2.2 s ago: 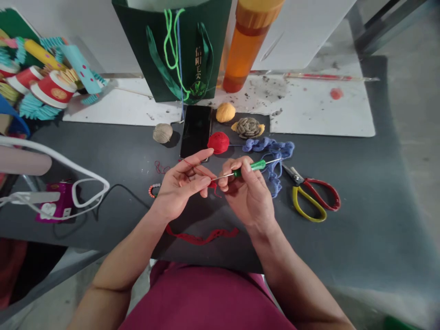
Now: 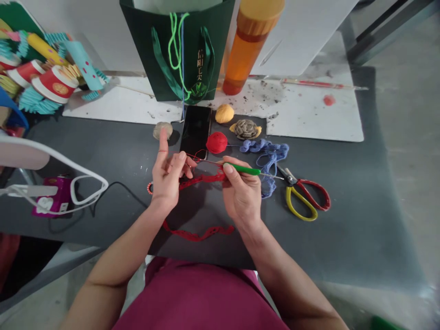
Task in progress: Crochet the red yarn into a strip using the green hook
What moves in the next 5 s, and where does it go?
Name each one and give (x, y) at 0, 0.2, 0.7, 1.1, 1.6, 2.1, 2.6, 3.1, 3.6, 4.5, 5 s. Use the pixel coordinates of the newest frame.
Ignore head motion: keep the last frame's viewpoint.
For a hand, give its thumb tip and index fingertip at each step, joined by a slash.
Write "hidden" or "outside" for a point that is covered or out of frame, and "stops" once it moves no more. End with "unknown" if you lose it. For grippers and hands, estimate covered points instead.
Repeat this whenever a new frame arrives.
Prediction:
green-handled crochet hook: (245, 170) (245, 168) (248, 169) (251, 168) (248, 164) (250, 163) (246, 164) (245, 167) (243, 172) (245, 167) (259, 162)
red crocheted yarn strip: (180, 234) (170, 227) (172, 230) (171, 234) (174, 234) (179, 236) (180, 235) (173, 232) (182, 236) stops
left hand: (189, 149)/(165, 126) (189, 149)/(193, 163) (161, 149)/(160, 147) (148, 144)/(144, 144) (154, 131)/(171, 116) (223, 186)/(213, 132) (209, 165)/(208, 138) (143, 148)/(185, 184) (220, 172)/(212, 138) (213, 172)/(209, 141) (212, 171)/(213, 145)
right hand: (221, 164)/(223, 160) (227, 163)/(223, 159) (227, 168)/(226, 163) (229, 168)/(228, 162) (229, 163)/(230, 158) (230, 160)/(232, 156) (226, 163)/(229, 159) (222, 164)/(229, 161) (217, 168)/(218, 166) (224, 165)/(225, 164) (241, 163)/(233, 165)

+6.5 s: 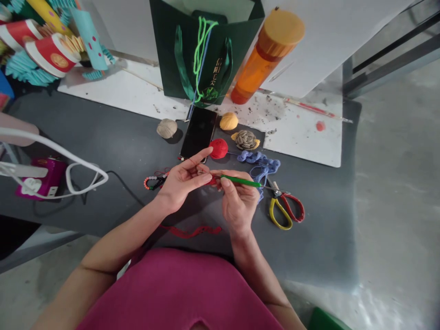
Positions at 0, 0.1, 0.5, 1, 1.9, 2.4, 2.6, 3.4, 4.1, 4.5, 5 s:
green-handled crochet hook: (243, 182) (240, 183) (241, 188) (258, 181) (244, 188) (253, 174) (246, 176) (263, 178) (254, 173) (240, 195) (256, 174)
left hand: (213, 177)/(211, 149) (212, 177)/(209, 147) (216, 180)/(214, 149) (212, 178)/(212, 150) (216, 179)/(215, 154) (214, 177)/(215, 159) (217, 180)/(217, 157) (217, 178)/(216, 153) (216, 181)/(213, 146) (217, 181)/(207, 145) (215, 177)/(216, 155)
right hand: (220, 177)/(218, 174) (218, 178)/(217, 175) (220, 179)/(221, 177) (240, 176)/(236, 175) (222, 180)/(220, 176) (243, 172)/(235, 174) (230, 174)/(224, 175) (242, 177)/(237, 176) (238, 174)/(232, 173) (220, 182)/(223, 178) (241, 175)/(235, 174)

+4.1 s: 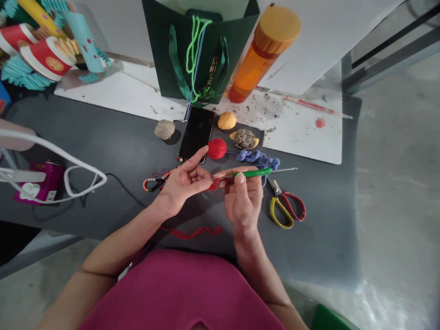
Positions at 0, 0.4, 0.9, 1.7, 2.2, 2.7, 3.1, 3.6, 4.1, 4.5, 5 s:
green-handled crochet hook: (253, 173) (239, 196) (255, 174) (254, 173) (235, 199) (247, 186) (260, 182) (247, 183) (243, 192) (259, 184) (256, 178)
left hand: (214, 182)/(211, 146) (216, 182)/(206, 145) (213, 178)/(215, 155) (212, 178)/(215, 158) (217, 180)/(212, 153) (215, 182)/(203, 147) (214, 181)/(198, 145) (216, 184)/(198, 143) (215, 181)/(197, 145) (213, 180)/(196, 143) (211, 181)/(203, 143)
right hand: (237, 174)/(231, 173) (218, 183)/(221, 179) (240, 175)/(234, 174) (240, 174)/(232, 173) (215, 183)/(212, 181) (226, 181)/(225, 177) (245, 177)/(239, 178) (229, 179)/(226, 178) (221, 182)/(219, 180) (240, 181)/(236, 180) (244, 175)/(236, 178)

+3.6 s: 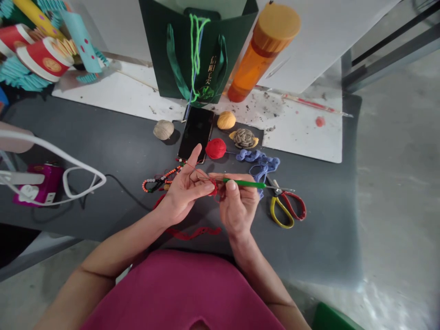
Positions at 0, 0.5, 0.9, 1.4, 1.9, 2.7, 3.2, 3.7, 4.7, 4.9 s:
green-handled crochet hook: (246, 183) (242, 193) (258, 185) (255, 178) (254, 177) (239, 195) (259, 180) (248, 190) (241, 197) (243, 186)
left hand: (215, 185)/(197, 143) (214, 182)/(196, 145) (212, 181)/(195, 143) (211, 182)/(202, 144) (212, 183)/(205, 144) (216, 183)/(204, 147) (213, 183)/(205, 148) (216, 186)/(204, 144) (219, 188)/(206, 147) (218, 188)/(213, 152)
right hand: (228, 180)/(226, 179) (221, 183)/(218, 181) (240, 181)/(235, 180) (244, 175)/(235, 178) (243, 177)/(232, 178) (218, 183)/(216, 181) (243, 178)/(238, 179) (222, 184)/(220, 180) (220, 184)/(223, 181) (227, 181)/(228, 179)

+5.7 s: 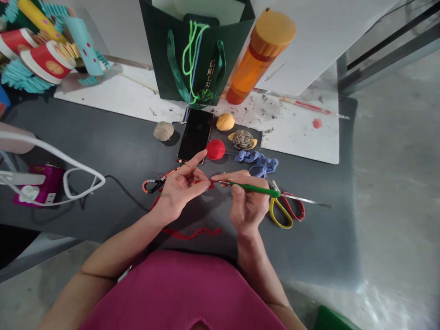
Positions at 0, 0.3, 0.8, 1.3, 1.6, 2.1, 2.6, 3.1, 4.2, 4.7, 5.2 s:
green-handled crochet hook: (256, 189) (239, 201) (247, 179) (237, 196) (252, 187) (256, 176) (240, 194) (249, 189) (245, 187) (246, 191) (247, 172)
left hand: (213, 183)/(209, 153) (214, 182)/(215, 161) (218, 188)/(218, 163) (215, 183)/(213, 156) (214, 184)/(206, 148) (211, 182)/(211, 155) (216, 184)/(205, 148) (213, 181)/(203, 148) (215, 183)/(211, 155) (213, 181)/(211, 157) (214, 183)/(216, 164)
right hand: (232, 185)/(227, 181) (214, 188)/(213, 183) (232, 177)/(228, 177) (218, 184)/(216, 182) (231, 181)/(229, 179) (246, 172)/(237, 176) (217, 185)/(213, 182) (229, 182)/(224, 180) (223, 183)/(219, 180) (223, 184)/(220, 179) (235, 173)/(226, 175)

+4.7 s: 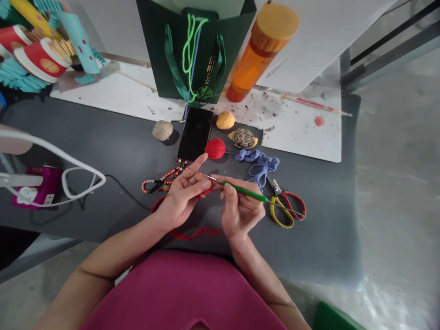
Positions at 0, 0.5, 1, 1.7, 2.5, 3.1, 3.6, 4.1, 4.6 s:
green-handled crochet hook: (247, 192) (247, 172) (249, 180) (237, 197) (258, 177) (250, 189) (246, 182) (240, 196) (259, 182)
left hand: (213, 181)/(211, 157) (214, 184)/(215, 164) (218, 188)/(211, 154) (218, 188)/(208, 153) (212, 184)/(214, 157) (213, 180)/(213, 159) (216, 186)/(216, 161) (214, 181)/(212, 155) (212, 180)/(210, 156)
right hand: (224, 184)/(220, 180) (235, 173)/(226, 175) (229, 176)/(226, 177) (218, 184)/(219, 181) (240, 178)/(234, 178) (226, 184)/(224, 178) (226, 179)/(223, 178) (219, 185)/(218, 183) (245, 178)/(239, 180)

